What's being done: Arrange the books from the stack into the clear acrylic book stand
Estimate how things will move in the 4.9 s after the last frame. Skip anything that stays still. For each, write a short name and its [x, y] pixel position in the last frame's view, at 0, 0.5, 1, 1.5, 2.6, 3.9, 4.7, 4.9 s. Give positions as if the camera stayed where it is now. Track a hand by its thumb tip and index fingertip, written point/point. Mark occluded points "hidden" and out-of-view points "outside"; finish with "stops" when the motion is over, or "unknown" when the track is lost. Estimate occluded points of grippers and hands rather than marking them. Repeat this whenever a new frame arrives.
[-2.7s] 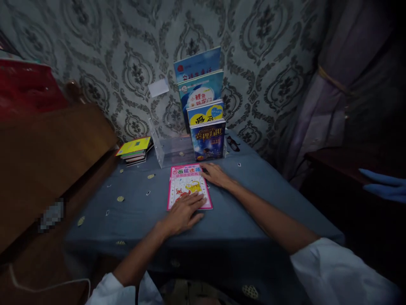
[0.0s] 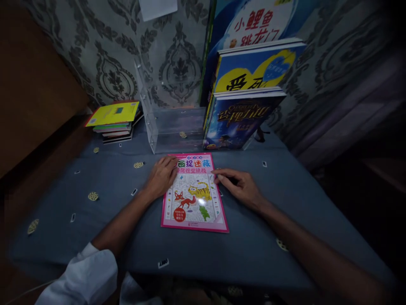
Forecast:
left hand: [177, 168]/[181, 161] [176, 168]/[180, 161] [176, 168]/[181, 161] [176, 165]/[179, 158] [187, 165]/[192, 159] [172, 162]/[177, 157] stops
right hand: [218, 176]/[210, 177] [218, 178]/[210, 177] [218, 179]/[208, 177] [219, 179]/[209, 176] [212, 159]/[203, 155] stops

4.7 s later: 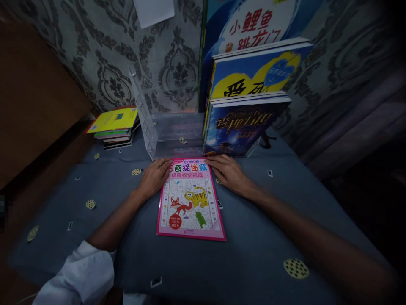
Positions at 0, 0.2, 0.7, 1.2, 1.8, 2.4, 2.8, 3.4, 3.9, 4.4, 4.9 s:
left hand: [170, 169]/[174, 163] [169, 168]/[174, 163] [170, 168]/[175, 163] [169, 168]/[174, 163] [198, 168]/[205, 163] [197, 169]/[208, 162] [200, 169]/[206, 163] [204, 176]/[211, 170] [210, 255]/[228, 244] [209, 243]/[223, 241] [214, 244]/[218, 236]
right hand: [212, 168]/[200, 162] [212, 168]/[201, 162] [212, 168]/[201, 166] [211, 169]/[202, 166] [212, 168]/[201, 165] [217, 166]/[203, 155] [215, 168]/[200, 159] [215, 168]/[201, 159] [213, 167]/[202, 162] [219, 191]/[203, 186] [234, 245]/[208, 238]

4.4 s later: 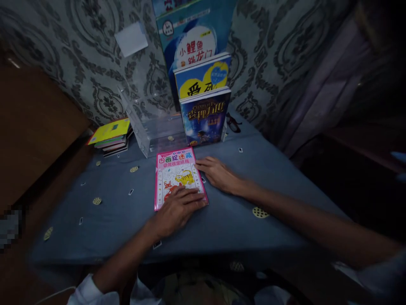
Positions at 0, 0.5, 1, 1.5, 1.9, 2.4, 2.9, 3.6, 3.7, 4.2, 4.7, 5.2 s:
left hand: [196, 208]/[208, 206] [200, 206]/[203, 202] [181, 192]/[184, 178] [169, 173]/[166, 161] [169, 173]/[166, 161] [170, 172]/[167, 161] [165, 171]/[162, 160] [158, 163]/[159, 158] [158, 164]/[157, 157] [159, 167]/[158, 161] [157, 165]/[157, 157] [157, 166]/[159, 157]
right hand: [203, 171]/[190, 171] [214, 204]/[194, 202] [202, 201]/[193, 200] [186, 176]/[183, 159] [192, 179]/[184, 156] [202, 207]/[184, 171] [204, 211]/[185, 175] [206, 210]/[186, 176] [206, 210]/[185, 176] [200, 204]/[186, 173] [194, 184]/[191, 158] [195, 169]/[193, 169]

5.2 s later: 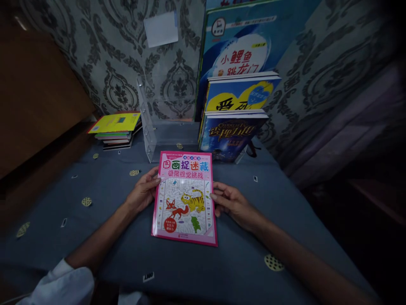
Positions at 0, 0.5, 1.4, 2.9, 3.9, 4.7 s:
pink picture book with fox and tiger cover: [185, 196] [186, 187] [188, 212] [192, 200] [190, 196] [189, 194]
left hand: [164, 179]/[166, 167] [164, 185]/[170, 165] [174, 223]/[186, 208] [170, 179]/[176, 169] [177, 190]/[181, 177] [173, 180]/[172, 165]
right hand: [208, 194]/[203, 191] [214, 188]/[206, 184] [169, 196]/[160, 183] [205, 188]/[199, 175] [188, 180]/[184, 169] [201, 179]/[199, 167]

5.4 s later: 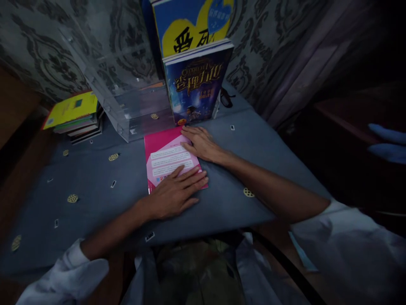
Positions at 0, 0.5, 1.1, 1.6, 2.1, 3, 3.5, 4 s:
pink picture book with fox and tiger cover: [173, 161] [173, 161] [178, 168] [180, 180] [174, 194] outside outside outside
left hand: [197, 199]/[207, 179] [198, 194]/[210, 180] [165, 176]/[165, 156] [168, 199]/[164, 179] [138, 214]/[145, 184] [23, 22]/outside outside outside
right hand: [182, 143]/[179, 132] [186, 148]/[178, 138] [200, 192]/[187, 172] unknown

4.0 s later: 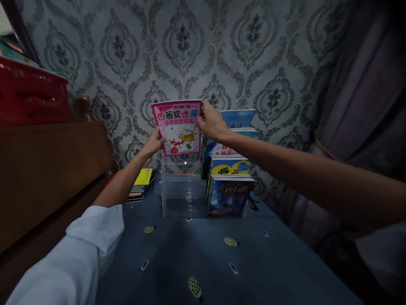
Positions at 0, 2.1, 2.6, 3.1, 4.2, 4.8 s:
pink picture book with fox and tiger cover: [180, 129] [184, 139] [184, 139] [184, 140] [187, 138] [187, 138]
yellow book with red spine: [141, 176] [141, 176] [141, 176] [141, 176] [131, 182] [129, 248]

